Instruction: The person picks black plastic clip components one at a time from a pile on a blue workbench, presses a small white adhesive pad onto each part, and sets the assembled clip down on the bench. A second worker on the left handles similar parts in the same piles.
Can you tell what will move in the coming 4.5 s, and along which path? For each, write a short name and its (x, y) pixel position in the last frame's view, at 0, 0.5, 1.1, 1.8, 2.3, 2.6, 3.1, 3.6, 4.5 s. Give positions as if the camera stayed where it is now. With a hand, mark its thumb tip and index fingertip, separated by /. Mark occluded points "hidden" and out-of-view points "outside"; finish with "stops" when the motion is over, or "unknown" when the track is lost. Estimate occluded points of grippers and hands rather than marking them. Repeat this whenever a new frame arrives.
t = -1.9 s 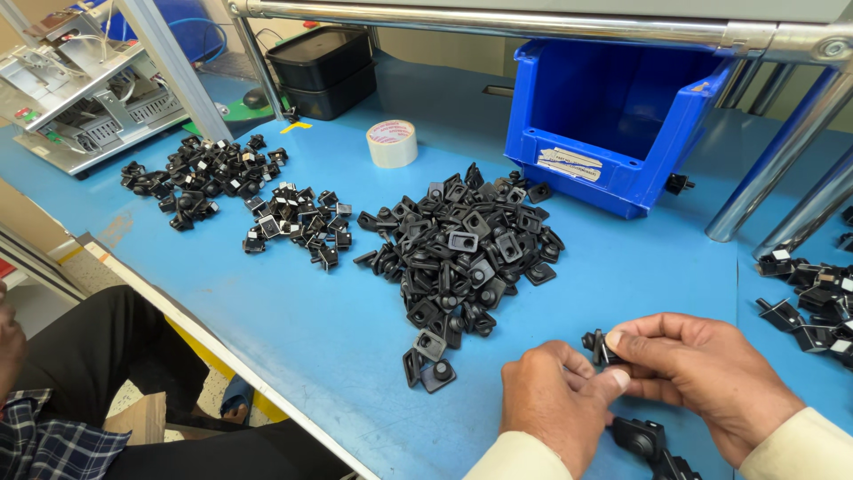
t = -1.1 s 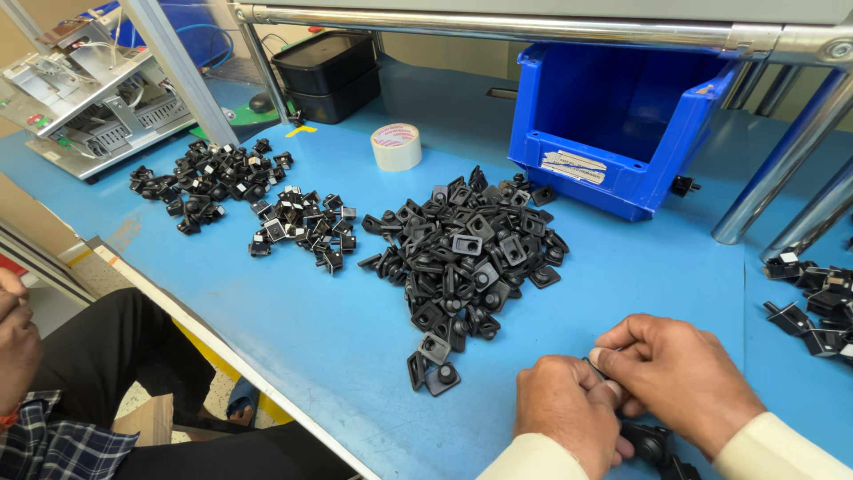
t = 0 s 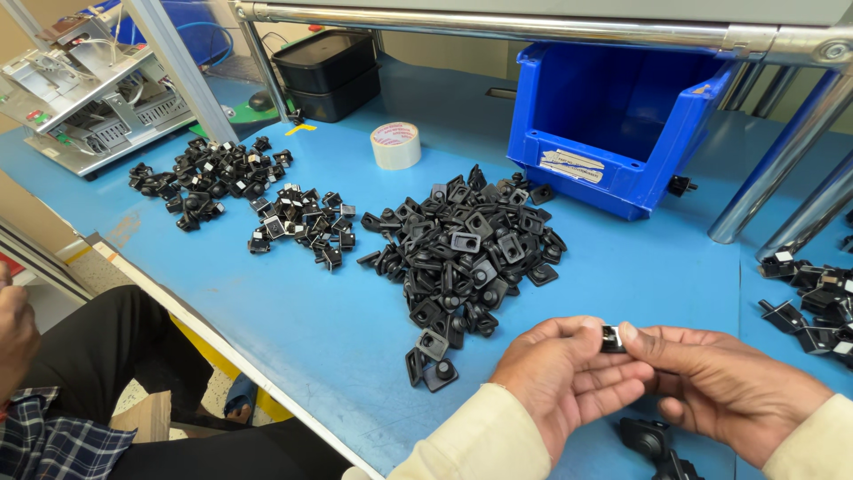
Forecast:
black clip with rubber cap and white pad: (610, 339) (595, 341) (609, 345) (598, 345) (617, 372) (617, 374) (630, 358) (639, 375) (657, 358)
left hand: (591, 323)/(606, 329) (575, 331)/(585, 335) (602, 332)/(601, 334) (614, 347)/(611, 340) (604, 361)/(606, 363) (611, 361)/(615, 363) (625, 347)/(627, 349) (661, 386)/(644, 367) (655, 351)/(656, 353)
right hand: (636, 333)/(626, 351) (641, 333)/(620, 348) (631, 346)/(622, 366) (641, 347)/(629, 361) (665, 369)/(654, 376) (652, 388)/(650, 382) (693, 370)/(670, 379) (683, 373)/(669, 379) (718, 355)/(684, 365)

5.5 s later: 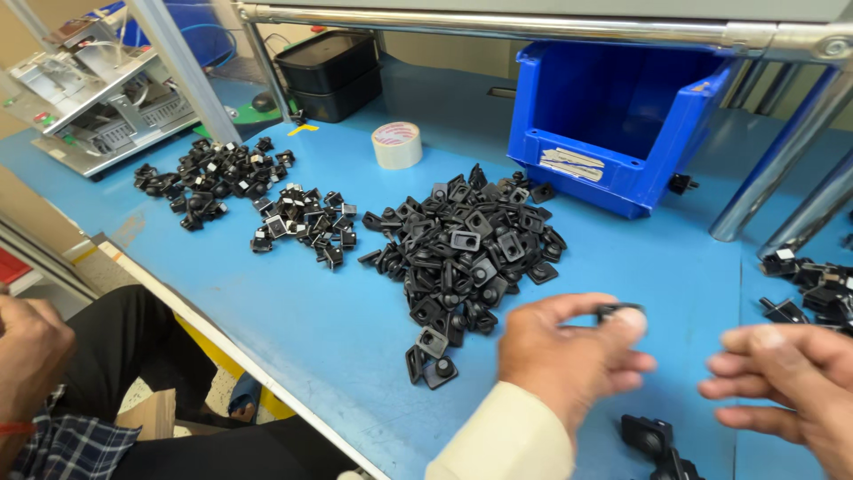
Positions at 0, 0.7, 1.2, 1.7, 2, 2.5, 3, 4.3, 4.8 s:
black clip with rubber cap and white pad: (620, 315) (697, 340) (715, 353) (728, 368) (735, 376) (718, 390) (737, 412) stops
left hand: (626, 323)/(614, 310) (705, 342)/(692, 334) (743, 375)/(721, 333) (749, 392)/(743, 341) (746, 391)/(737, 342) (744, 411)/(723, 376) (769, 428)/(737, 403) (725, 393)/(713, 399) (754, 401)/(720, 406)
right hand: (777, 339)/(743, 352) (768, 333)/(719, 352) (773, 358)/(756, 365) (777, 398)/(787, 385) (772, 411)/(779, 395) (780, 418)/(783, 417) (820, 442)/(798, 435) (780, 472)/(766, 457) (819, 441)/(782, 439)

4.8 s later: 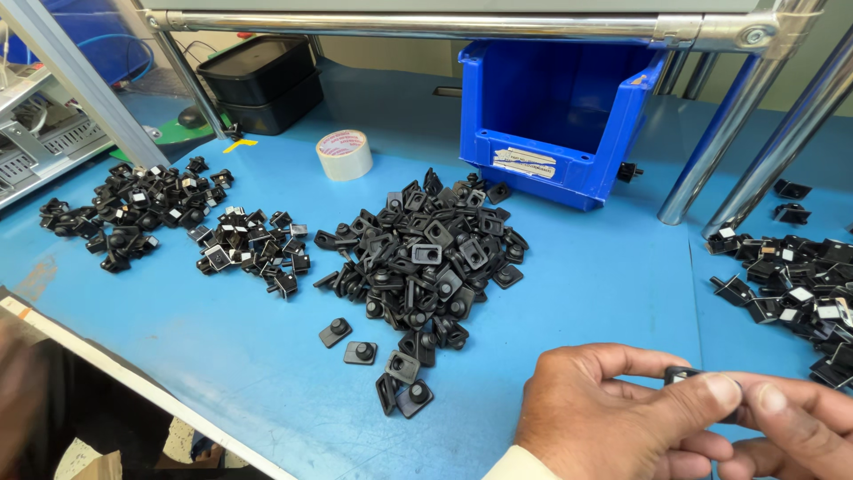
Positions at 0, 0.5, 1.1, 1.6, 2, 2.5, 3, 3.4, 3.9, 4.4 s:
black clip with rubber cap and white pad: (693, 384) (666, 372) (672, 367) (707, 386) (709, 366) (692, 389) (694, 377) (704, 369) stops
left hand: (717, 378)/(685, 384) (698, 380)/(667, 377) (706, 378)/(665, 369) (749, 425)/(706, 356) (731, 407)/(708, 334) (713, 435)/(706, 360) (698, 404)/(682, 353) (713, 411)/(673, 325) (710, 406)/(683, 341) (717, 409)/(696, 350)
right hand: (768, 396)/(736, 398) (734, 406)/(716, 377) (748, 397)/(739, 377) (758, 386)/(754, 384) (762, 389)/(758, 368) (736, 390)/(755, 383) (752, 416)/(753, 376) (744, 391)/(735, 378) (741, 399)/(742, 377) (743, 394)/(738, 365)

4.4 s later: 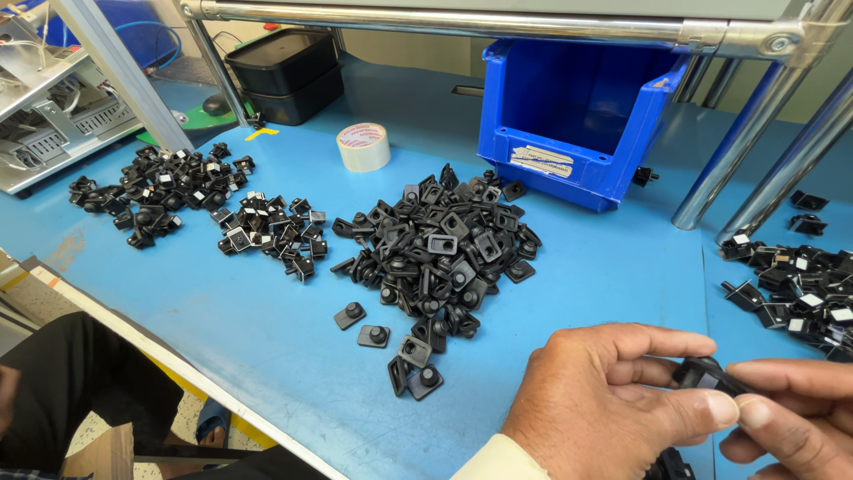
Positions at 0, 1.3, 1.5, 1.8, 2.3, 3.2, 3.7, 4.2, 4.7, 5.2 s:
black clip with rubber cap and white pad: (708, 379) (715, 383) (702, 388) (696, 385) (689, 375) (669, 400) (624, 391) (579, 340) (579, 340) (601, 399)
black rectangular rubber cap: (441, 244) (441, 244) (441, 244) (441, 244) (441, 244) (441, 244) (441, 244) (511, 275) (576, 304) (605, 352)
black bracket clip with white pad: hidden hidden hidden hidden hidden (823, 398) (814, 396) (810, 394) (761, 407) (711, 394)
left hand: (722, 410)/(704, 353) (710, 399)/(699, 355) (721, 407)/(699, 367) (720, 405)/(684, 364) (679, 355)/(672, 360) (679, 406)/(658, 371) (441, 262)/(433, 245) (439, 245)/(434, 239) (562, 299)/(569, 290) (587, 357)/(585, 345)
right hand: (748, 405)/(745, 376) (738, 410)/(729, 394) (745, 408)/(748, 387) (735, 401)/(736, 381) (731, 398)/(719, 382) (698, 418)/(695, 386) (656, 390)/(646, 367) (794, 392)/(813, 369) (767, 416)/(784, 383) (712, 401)/(725, 380)

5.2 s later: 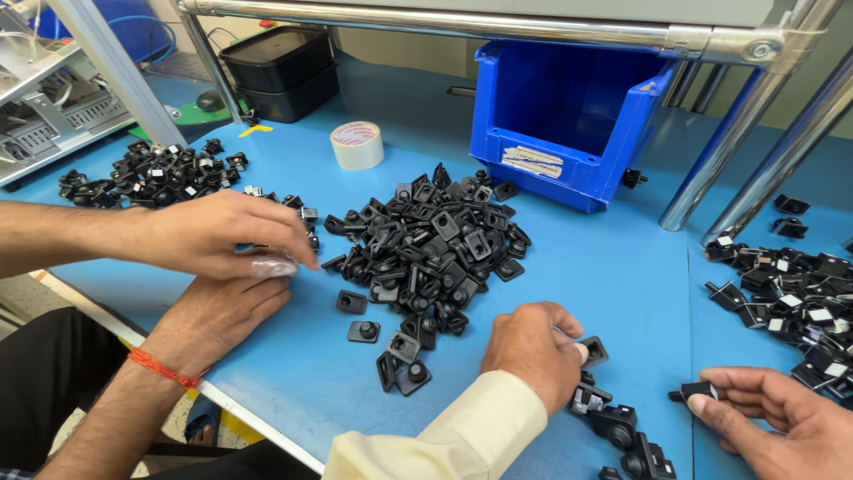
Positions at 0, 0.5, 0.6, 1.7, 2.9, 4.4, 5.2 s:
black rectangular rubber cap: (592, 351) (565, 345) (562, 346) hidden (595, 349) hidden (588, 342)
black bracket clip with white pad: (696, 393) (644, 365) (643, 365) (609, 330) (611, 324) (601, 335) (596, 326)
left hand: (575, 356)/(574, 344) (549, 350)/(556, 319) (546, 357)/(557, 333) (585, 351)/(555, 340) (566, 339)/(564, 353) (587, 339)/(564, 341) (576, 335)/(574, 349)
right hand: (698, 401)/(711, 381) (641, 384)/(657, 346) (642, 386)/(659, 348) (601, 344)/(611, 324) (609, 340)/(603, 323) (601, 352)/(597, 327) (587, 334)/(591, 329)

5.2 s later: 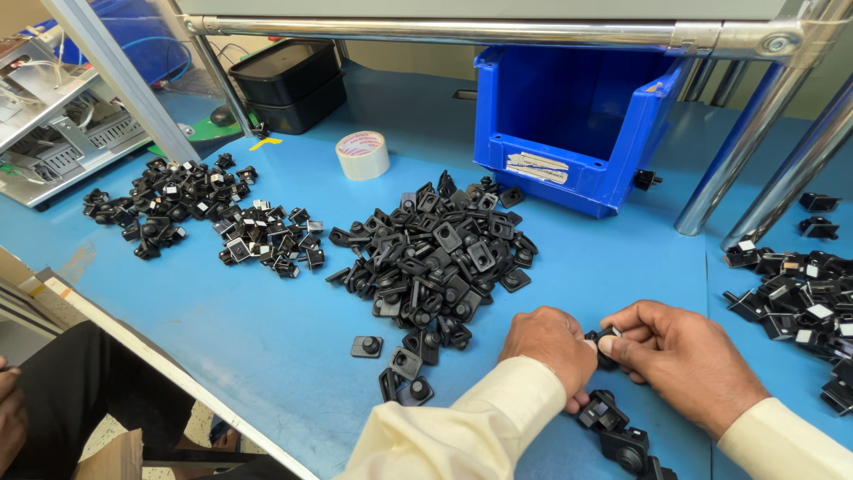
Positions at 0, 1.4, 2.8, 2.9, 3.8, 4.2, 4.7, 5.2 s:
black rectangular rubber cap: (601, 352) (597, 349) (597, 351) (595, 347) (598, 350) (597, 353) (594, 340) (616, 342)
black bracket clip with white pad: (608, 337) (608, 339) (610, 341) (607, 339) (607, 350) (605, 350) (593, 325) (616, 335)
left hand: (590, 342)/(589, 357) (584, 348)/(587, 364) (592, 351)/(583, 364) (598, 353)/(570, 350) (597, 369)/(596, 333) (618, 373)/(588, 333) (602, 348)/(589, 317) (603, 317)/(585, 323)
right hand: (604, 340)/(608, 335) (599, 337)/(600, 329) (603, 344)/(608, 336) (605, 339)/(606, 334) (618, 337)/(612, 340) (611, 336)/(610, 342) (621, 324)/(612, 344) (632, 329)/(626, 346)

